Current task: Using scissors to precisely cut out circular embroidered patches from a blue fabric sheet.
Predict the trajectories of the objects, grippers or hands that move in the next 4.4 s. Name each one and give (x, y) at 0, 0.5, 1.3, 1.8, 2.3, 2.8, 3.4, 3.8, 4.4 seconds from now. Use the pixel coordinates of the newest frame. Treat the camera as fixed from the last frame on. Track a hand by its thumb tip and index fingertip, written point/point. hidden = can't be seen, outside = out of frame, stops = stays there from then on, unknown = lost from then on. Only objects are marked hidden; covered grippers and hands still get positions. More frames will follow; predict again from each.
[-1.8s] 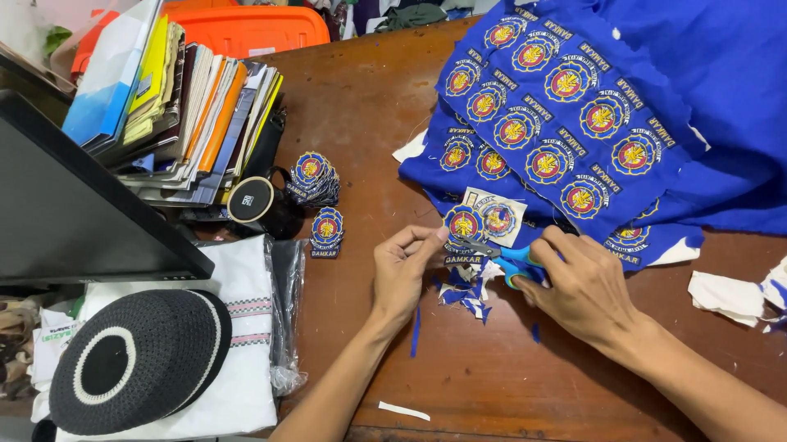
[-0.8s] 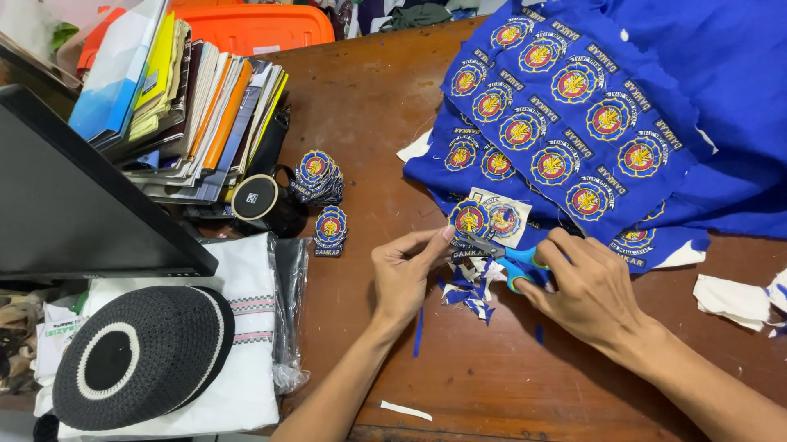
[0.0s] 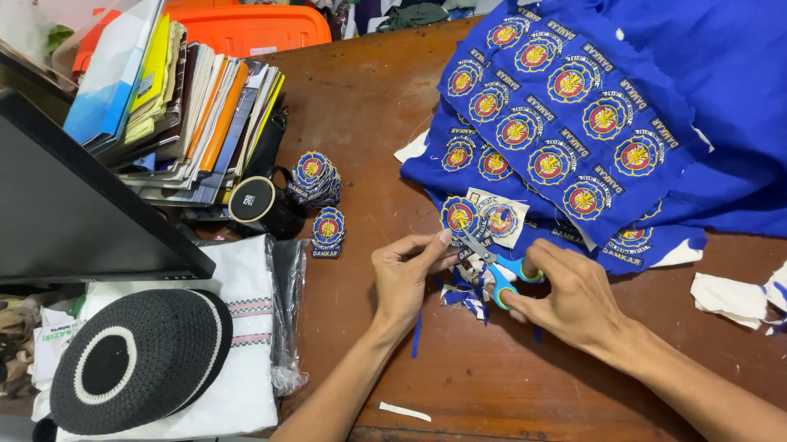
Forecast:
blue-handled scissors: (496, 263) (497, 261) (500, 261) (531, 233) (524, 241) (526, 238) (522, 241) (499, 268) (493, 274)
cut-out embroidered DAMKAR patch: (464, 226) (462, 226) (463, 230) (499, 238) (498, 238) (498, 238) (474, 225) (450, 213) (454, 210)
left hand: (450, 235)/(448, 234) (452, 237)/(450, 238) (455, 242)/(452, 247) (491, 253)/(489, 248) (489, 256)/(494, 250) (483, 255)/(484, 252) (474, 248)/(470, 241) (448, 232)/(446, 228) (453, 232)/(453, 227)
right hand: (496, 293)/(534, 281) (499, 288)/(533, 280) (505, 278)/(534, 280) (523, 259)/(550, 259) (525, 265)/(544, 266) (524, 265)/(545, 265) (513, 270)/(536, 278) (499, 300)/(522, 315) (486, 297)/(516, 317)

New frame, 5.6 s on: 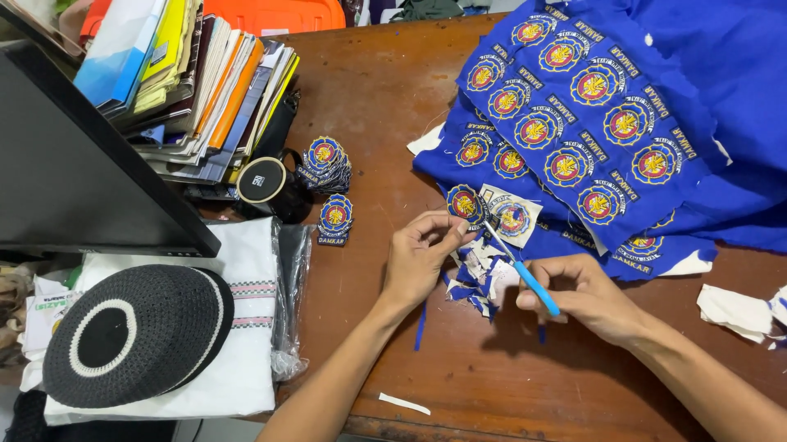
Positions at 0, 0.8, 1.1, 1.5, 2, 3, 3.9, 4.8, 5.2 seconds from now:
blue-handled scissors: (519, 266) (577, 214) (580, 214) (547, 238) (515, 272) (519, 271) (515, 270) (533, 254) (549, 233)
cut-out embroidered DAMKAR patch: (467, 206) (521, 221) (522, 219) (498, 236) (468, 216) (465, 237) (472, 236) (476, 234) (498, 257)
left hand: (467, 226)/(467, 222) (487, 267)/(489, 262) (484, 278)/(488, 259) (486, 244)/(474, 211) (460, 232)/(453, 203) (464, 230)/(463, 228) (469, 233)/(470, 228) (469, 232)/(470, 228) (505, 259)/(503, 232)
right hand: (515, 303)/(546, 311) (560, 239)/(587, 253) (564, 241)/(589, 252) (535, 267)/(563, 275) (515, 306)/(529, 319) (535, 289)/(529, 319) (535, 286)/(518, 321) (534, 281)/(537, 299) (528, 258)/(560, 276)

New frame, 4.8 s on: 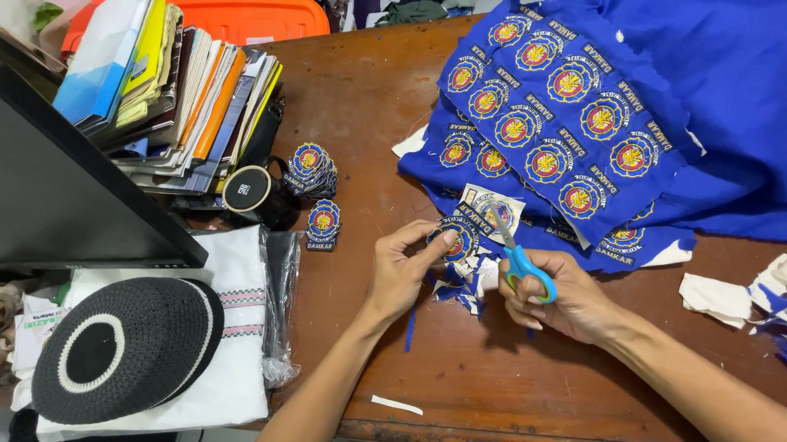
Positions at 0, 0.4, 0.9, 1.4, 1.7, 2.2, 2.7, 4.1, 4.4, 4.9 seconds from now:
blue-handled scissors: (515, 253) (532, 232) (528, 238) (525, 237) (525, 237) (525, 236) (497, 269) (528, 235) (526, 238) (523, 245)
cut-out embroidered DAMKAR patch: (461, 236) (483, 257) (489, 253) (489, 256) (484, 257) (462, 247) (453, 235) (491, 263) stops
left hand: (453, 234)/(454, 230) (490, 259)/(487, 233) (490, 261)/(492, 257) (491, 260)/(488, 255) (484, 255)/(481, 251) (463, 244)/(461, 236) (454, 232)/(452, 227) (489, 259)/(485, 248) (494, 259)/(491, 245) (487, 258)/(487, 250)
right hand: (517, 280)/(522, 298) (513, 257)/(544, 273) (521, 268)/(541, 277) (518, 269)/(538, 277) (515, 267)/(538, 275) (509, 264)/(534, 285) (502, 287)/(516, 314) (511, 262)/(544, 278) (516, 269)/(545, 279) (514, 271)/(544, 282)

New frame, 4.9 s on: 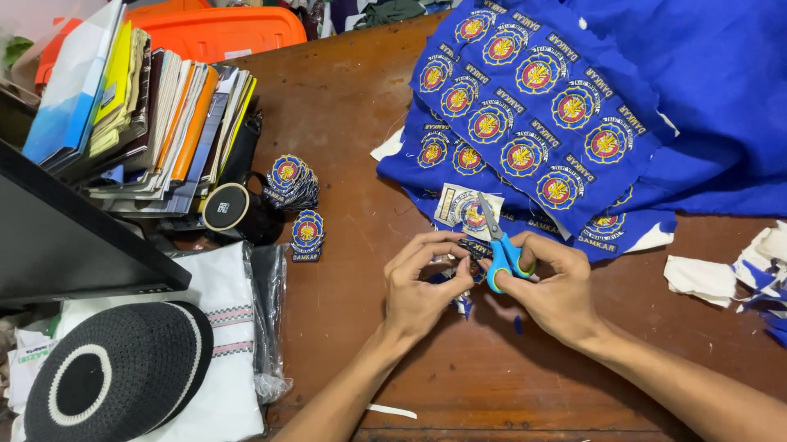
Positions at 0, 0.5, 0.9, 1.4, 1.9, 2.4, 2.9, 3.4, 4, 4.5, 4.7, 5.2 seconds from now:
blue-handled scissors: (500, 244) (496, 242) (478, 274) (477, 270) (500, 238) (528, 213) (516, 225) (481, 259) (475, 270) (482, 266) stops
cut-out embroidered DAMKAR patch: (471, 260) (453, 253) (436, 244) (433, 243) (455, 251) (489, 235) (479, 247) (434, 230) (429, 229) stops
left hand: (465, 259)/(464, 252) (447, 248)/(445, 243) (431, 240)/(427, 234) (429, 240)/(425, 235) (448, 246)/(442, 239) (439, 252)/(442, 260) (465, 257)/(461, 241) (424, 229)/(421, 218) (431, 232)/(420, 213) (438, 236)/(425, 215) (437, 238)/(425, 216) (430, 239)/(423, 215)
right hand: (494, 270)/(523, 280) (484, 273)/(513, 284) (482, 294)/(503, 319) (480, 291)/(502, 315) (481, 264)/(512, 284) (515, 243)/(540, 258) (499, 253)/(527, 272) (483, 283)/(506, 273) (467, 306)/(493, 300) (494, 279)/(498, 310) stops

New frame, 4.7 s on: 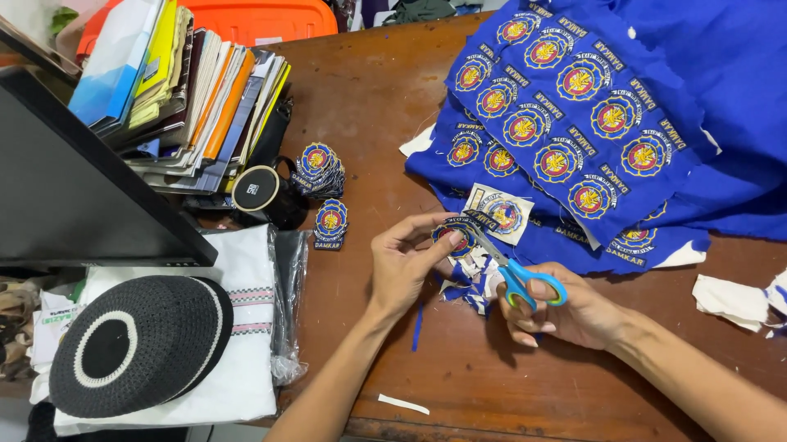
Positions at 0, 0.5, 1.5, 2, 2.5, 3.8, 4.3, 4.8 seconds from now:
blue-handled scissors: (512, 269) (510, 270) (502, 277) (500, 276) (496, 274) (499, 272) (500, 272) (534, 234)
cut-out embroidered DAMKAR patch: (460, 235) (458, 233) (461, 238) (460, 239) (457, 237) (457, 237) (461, 241) (491, 260)
left hand: (466, 238)/(454, 215) (459, 239)/(454, 214) (457, 227)/(456, 218) (455, 228)/(459, 233) (450, 227)/(454, 232) (453, 226)/(454, 224) (456, 231)/(460, 229) (494, 252)/(486, 225)
right hand: (527, 280)/(524, 313) (524, 281)/(522, 314) (507, 298)/(513, 315) (510, 298)/(511, 319) (506, 292)/(508, 314) (508, 286)/(509, 313) (501, 301)/(511, 306) (518, 260)/(550, 265)

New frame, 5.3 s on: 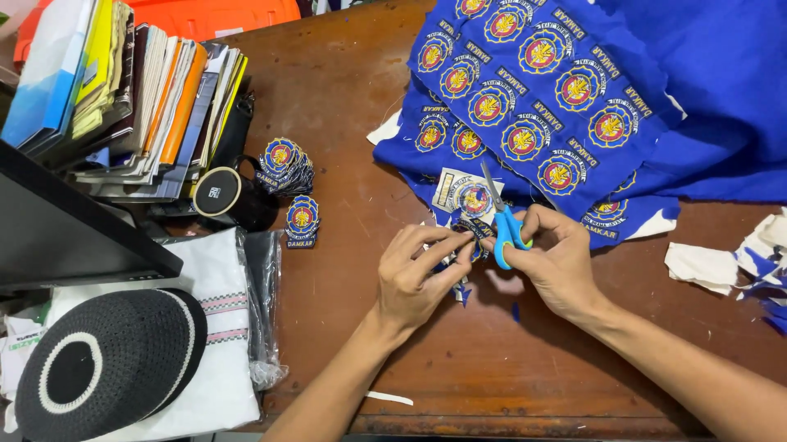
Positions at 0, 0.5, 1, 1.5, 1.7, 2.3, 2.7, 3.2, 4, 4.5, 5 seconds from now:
blue-handled scissors: (504, 217) (502, 218) (507, 216) (479, 256) (479, 256) (476, 256) (478, 258) (504, 218) (529, 197) (496, 223) (475, 257)
cut-out embroidered DAMKAR patch: (471, 238) (467, 242) (450, 230) (434, 225) (435, 225) (433, 224) (431, 228) (452, 233) (482, 224) (434, 229) (417, 227)
left hand: (472, 242)/(473, 237) (459, 237)/(461, 237) (444, 230)/(439, 222) (432, 225)/(426, 217) (432, 223)/(427, 217) (430, 223)/(425, 217) (431, 227)/(426, 221) (445, 233)/(440, 224) (441, 243)/(435, 224) (436, 222)/(427, 198) (426, 225)/(424, 206)
right hand: (490, 251)/(519, 250) (496, 250)/(519, 249) (487, 240)/(515, 261) (484, 274)/(502, 302) (483, 273)/(500, 303) (479, 276)/(500, 298) (475, 277)/(505, 298) (493, 248)/(526, 262) (507, 220)/(540, 239) (484, 252)/(511, 266) (481, 278)/(496, 299)

